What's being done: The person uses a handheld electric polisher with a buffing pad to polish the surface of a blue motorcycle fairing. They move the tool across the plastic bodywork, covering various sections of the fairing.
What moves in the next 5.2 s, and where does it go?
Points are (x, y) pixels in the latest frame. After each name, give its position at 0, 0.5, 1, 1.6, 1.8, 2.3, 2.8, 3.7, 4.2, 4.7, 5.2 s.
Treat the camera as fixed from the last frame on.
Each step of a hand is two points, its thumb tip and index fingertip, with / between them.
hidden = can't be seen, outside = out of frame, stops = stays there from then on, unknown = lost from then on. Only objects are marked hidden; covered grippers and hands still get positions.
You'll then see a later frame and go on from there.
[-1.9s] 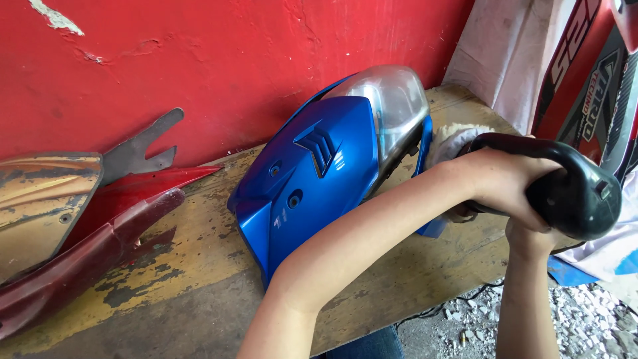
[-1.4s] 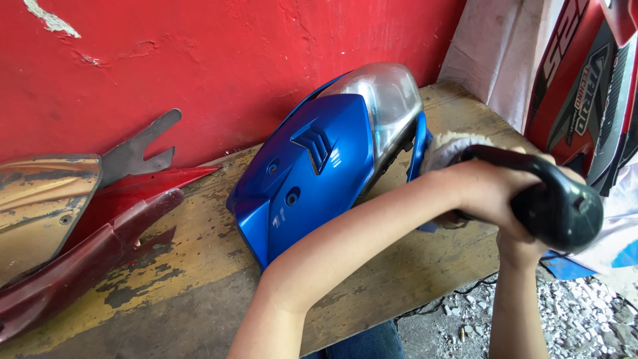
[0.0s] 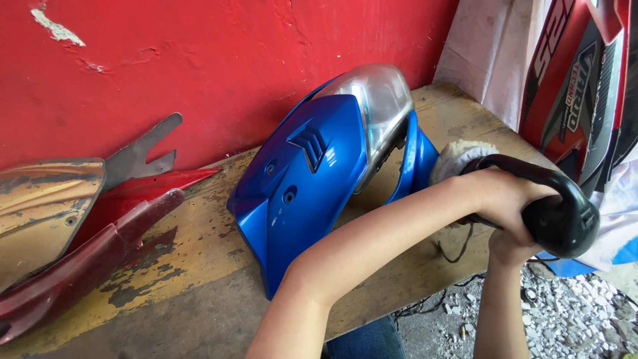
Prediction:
black electric polisher with buffing pad: (518, 196) (513, 210) (515, 207) (503, 150) (489, 149) (446, 129) (421, 106) (394, 106) (368, 111) (333, 103) (320, 104)
left hand: (528, 245)/(563, 211) (521, 260)/(557, 227) (524, 255)/(558, 224) (514, 204)/(544, 160) (502, 198)/(531, 145) (455, 170)/(466, 113) (433, 146)/(445, 97) (407, 145)/(414, 84) (371, 152)/(380, 89) (337, 143)/(342, 81) (324, 142)/(332, 87)
right hand: (545, 222)/(552, 194) (525, 231)/(540, 216) (538, 227)/(551, 207) (497, 169)/(533, 142) (476, 167)/(517, 124) (438, 137)/(452, 93) (408, 114)/(427, 66) (375, 126)/(401, 71) (364, 129)/(373, 95) (333, 123)/(336, 90) (314, 122)/(320, 96)

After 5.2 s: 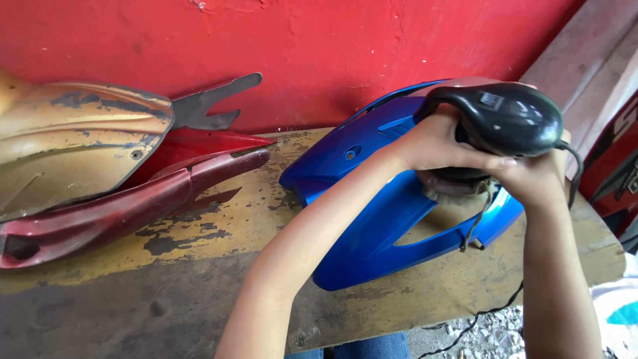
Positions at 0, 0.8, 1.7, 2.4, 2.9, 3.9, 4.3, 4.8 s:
black electric polisher with buffing pad: (488, 133) (451, 174) (404, 149) (370, 164) (339, 158) (308, 171) (310, 194) (307, 223)
left hand: (498, 172)/(502, 119) (465, 205)/(476, 132) (416, 183)/(421, 127) (382, 191)/(382, 127) (354, 183)/(348, 121) (323, 195)/(314, 138) (329, 215)/(314, 151) (324, 249)/(314, 182)
right hand: (469, 146)/(484, 124) (442, 190)/(459, 154) (401, 159)/(411, 132) (374, 182)/(386, 133) (340, 170)/(345, 131) (312, 186)/(315, 144) (314, 214)/(316, 161) (310, 247)/(308, 192)

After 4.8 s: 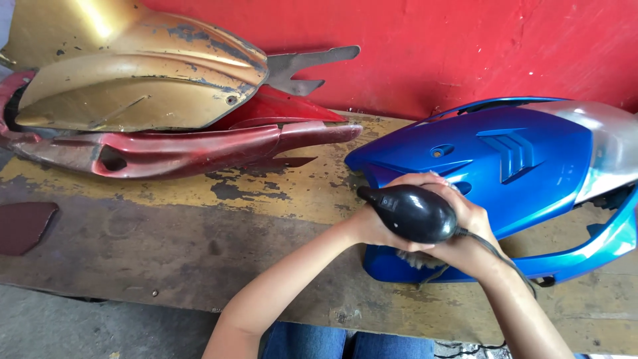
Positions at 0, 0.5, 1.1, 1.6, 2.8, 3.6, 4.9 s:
black electric polisher with buffing pad: (414, 216) (412, 227) (399, 242) (391, 254) (395, 245) (436, 282) (528, 258)
left hand: (427, 247)/(439, 178) (424, 263)/(436, 194) (411, 280)/(418, 212) (405, 291)/(406, 223) (411, 286)/(404, 218) (452, 315)/(456, 253) (521, 309)/(579, 240)
right hand: (407, 241)/(422, 187) (410, 255)/(420, 201) (397, 270)/(403, 218) (397, 276)/(393, 229) (401, 270)/(390, 228) (438, 295)/(435, 256) (531, 273)/(546, 261)

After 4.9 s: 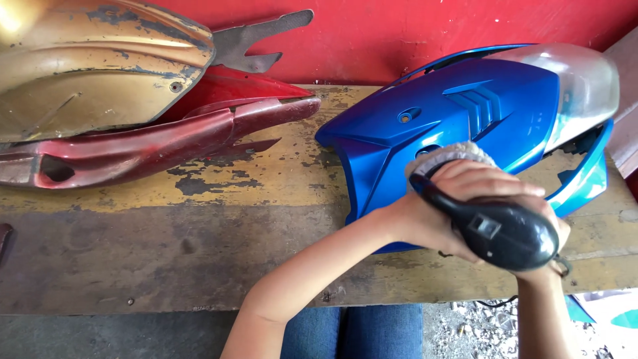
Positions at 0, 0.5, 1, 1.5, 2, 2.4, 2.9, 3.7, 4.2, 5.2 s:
black electric polisher with buffing pad: (488, 214) (507, 211) (508, 190) (476, 182) (450, 154) (423, 113) (395, 108) (376, 110) (373, 121) (426, 150)
left hand: (481, 268)/(532, 194) (497, 261)/(546, 190) (500, 237)/(544, 162) (477, 220)/(513, 148) (459, 188)/(486, 111) (436, 142)/(452, 70) (410, 131)/(419, 69) (391, 135)/(400, 70) (384, 147)/(397, 81) (438, 180)/(463, 107)
right hand: (494, 228)/(508, 214) (501, 226)/(509, 200) (497, 209)/(537, 154) (456, 210)/(499, 151) (438, 182)/(471, 127) (419, 131)/(439, 79) (392, 122)/(407, 76) (369, 125)/(379, 72) (366, 134)/(381, 86) (424, 174)/(448, 117)

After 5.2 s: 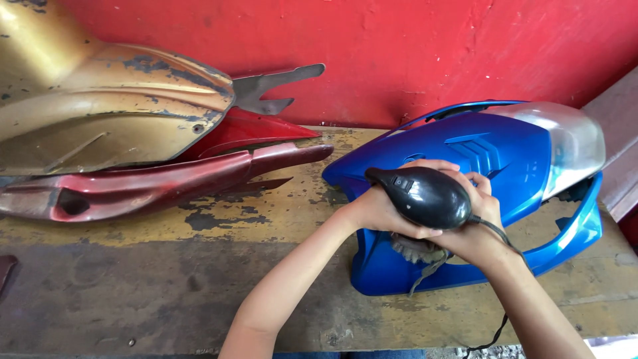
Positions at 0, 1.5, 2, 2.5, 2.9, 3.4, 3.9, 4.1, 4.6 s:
black electric polisher with buffing pad: (424, 204) hidden hidden hidden (553, 331) (540, 299) (532, 291) (526, 292) (534, 289)
blue motorcycle fairing with headlight: (488, 177) (461, 199) (480, 214) (474, 215) (464, 200) stops
left hand: (436, 234)/(453, 170) (351, 211)/(349, 206) (409, 291)/(392, 293) (396, 278)/(411, 266) (392, 319)/(404, 315) outside/(537, 270) (530, 344)/(574, 273) (526, 344)/(564, 276) (526, 339)/(568, 278)

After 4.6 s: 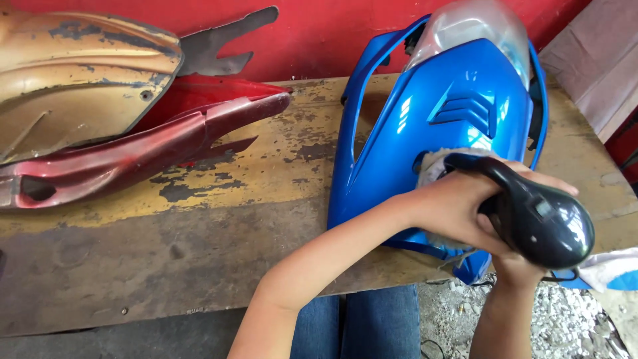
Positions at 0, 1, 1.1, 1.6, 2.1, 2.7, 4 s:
black electric polisher with buffing pad: (518, 212) (479, 206) (473, 198) (454, 182) (438, 171) (411, 163) (362, 148)
left hand: (508, 262)/(553, 196) (465, 250)/(510, 181) (458, 243)/(497, 171) (444, 225)/(470, 154) (429, 213)/(442, 141) (407, 203)/(410, 130) (371, 182)/(359, 114)
right hand: (476, 227)/(512, 193) (441, 221)/(490, 179) (436, 214)/(478, 169) (420, 201)/(453, 159) (403, 192)/(421, 150) (387, 187)/(408, 143) (363, 162)/(381, 122)

